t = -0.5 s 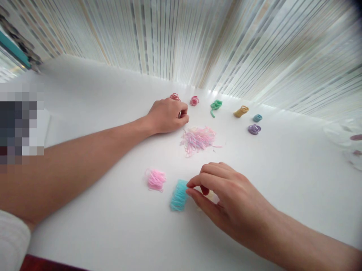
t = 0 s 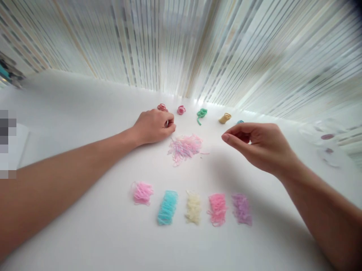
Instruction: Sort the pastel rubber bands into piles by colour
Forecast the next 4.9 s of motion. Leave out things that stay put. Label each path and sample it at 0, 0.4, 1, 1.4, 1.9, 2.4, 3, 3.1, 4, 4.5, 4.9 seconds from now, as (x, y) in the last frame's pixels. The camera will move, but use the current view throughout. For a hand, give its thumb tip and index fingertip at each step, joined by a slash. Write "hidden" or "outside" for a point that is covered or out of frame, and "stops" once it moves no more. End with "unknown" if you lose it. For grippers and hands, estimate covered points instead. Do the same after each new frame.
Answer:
light pink rubber band: (205, 154) (205, 154) (205, 152) (213, 159) (209, 165) stops
right hand: (221, 137)/(224, 144) (210, 153)/(209, 153) (208, 153)/(209, 155) (215, 157)/(217, 160) (213, 161)/(215, 164) (213, 159)/(215, 162) (210, 158)/(215, 162) (210, 158)/(214, 162) (213, 164)/(214, 166) (212, 161)/(214, 163) (213, 159)/(215, 162)

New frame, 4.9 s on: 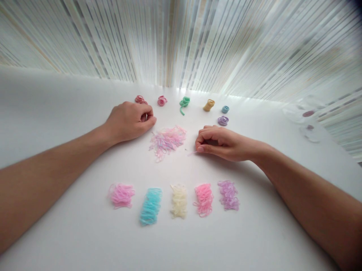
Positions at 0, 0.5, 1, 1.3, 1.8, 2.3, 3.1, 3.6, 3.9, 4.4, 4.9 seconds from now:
light pink rubber band: (192, 154) (193, 154) (192, 155) (193, 155) (192, 155) (192, 155) (192, 153) (191, 154) (191, 154) (192, 153) (150, 176)
right hand: (196, 149)/(200, 153) (197, 149)/(200, 152) (197, 152)/(198, 152) (198, 155)/(197, 152) (198, 154)/(199, 154) (197, 154)/(199, 154) (196, 152)/(199, 153) (196, 152)/(199, 154) (197, 152)/(199, 153) (196, 151)/(201, 152) (152, 175)/(161, 181)

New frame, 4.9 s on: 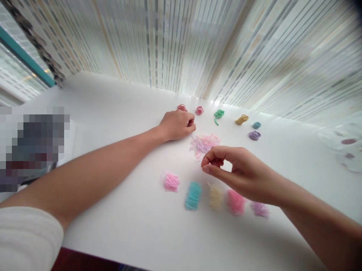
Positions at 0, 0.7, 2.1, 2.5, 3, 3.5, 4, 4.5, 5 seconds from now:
light pink rubber band: (199, 169) (173, 180) hidden hidden hidden hidden hidden hidden hidden
light pink rubber band: hidden hidden hidden hidden hidden (199, 161) (218, 167) (221, 165) (223, 163)
right hand: (202, 168)/(207, 174) (183, 180)/(179, 184) (220, 153)/(217, 155) (205, 159)/(203, 158) (209, 159)/(206, 161) (205, 159)/(202, 163) (226, 166)/(225, 171) (230, 163)/(228, 168) (231, 163)/(229, 165)

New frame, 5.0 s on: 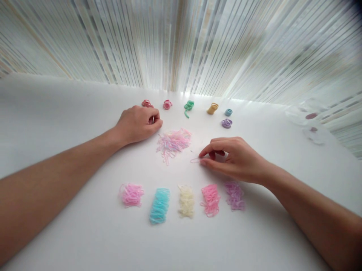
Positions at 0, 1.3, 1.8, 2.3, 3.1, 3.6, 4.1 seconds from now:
light pink rubber band: (196, 160) (134, 192) hidden hidden hidden hidden hidden
right hand: (203, 159)/(202, 161) (145, 187)/(142, 195) (147, 182)/(149, 185) (213, 126)/(215, 132) (203, 141)/(203, 145) stops

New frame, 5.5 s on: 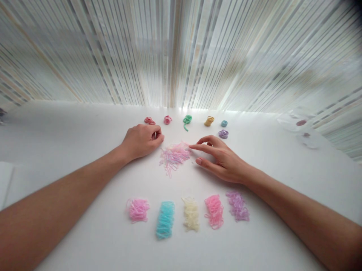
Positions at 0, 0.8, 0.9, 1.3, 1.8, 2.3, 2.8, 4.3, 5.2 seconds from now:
coral pink rubber band: hidden hidden hidden (192, 152) (195, 158) stops
right hand: (196, 160)/(188, 148) (196, 162)/(188, 153) (197, 163)/(189, 152) (202, 157)/(195, 156) (205, 156)/(201, 159) (199, 155)/(197, 157) (200, 154)/(201, 157) (203, 146)/(205, 151) (204, 151)/(205, 153)

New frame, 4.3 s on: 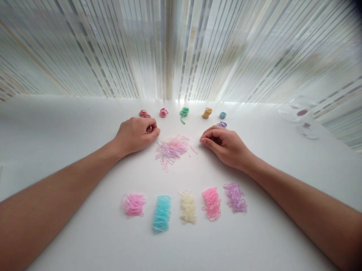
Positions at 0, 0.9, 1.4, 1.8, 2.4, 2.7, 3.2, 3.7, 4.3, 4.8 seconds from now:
pale yellow rubber band: (197, 143) (197, 144) (194, 157) (189, 195) (189, 201) hidden hidden hidden hidden hidden
coral pink rubber band: (193, 150) (193, 150) (193, 150) (193, 150) (193, 150) (193, 150) (193, 150) (193, 150) (193, 154) (196, 161)
right hand: (201, 139)/(202, 144) (201, 144)/(202, 146) (197, 157)/(200, 161) (195, 192)/(198, 199) (197, 198)/(198, 205) (197, 201)/(199, 209) (206, 140)/(206, 143) (197, 154)/(197, 153) (198, 153)/(199, 157) (198, 160)/(202, 163)

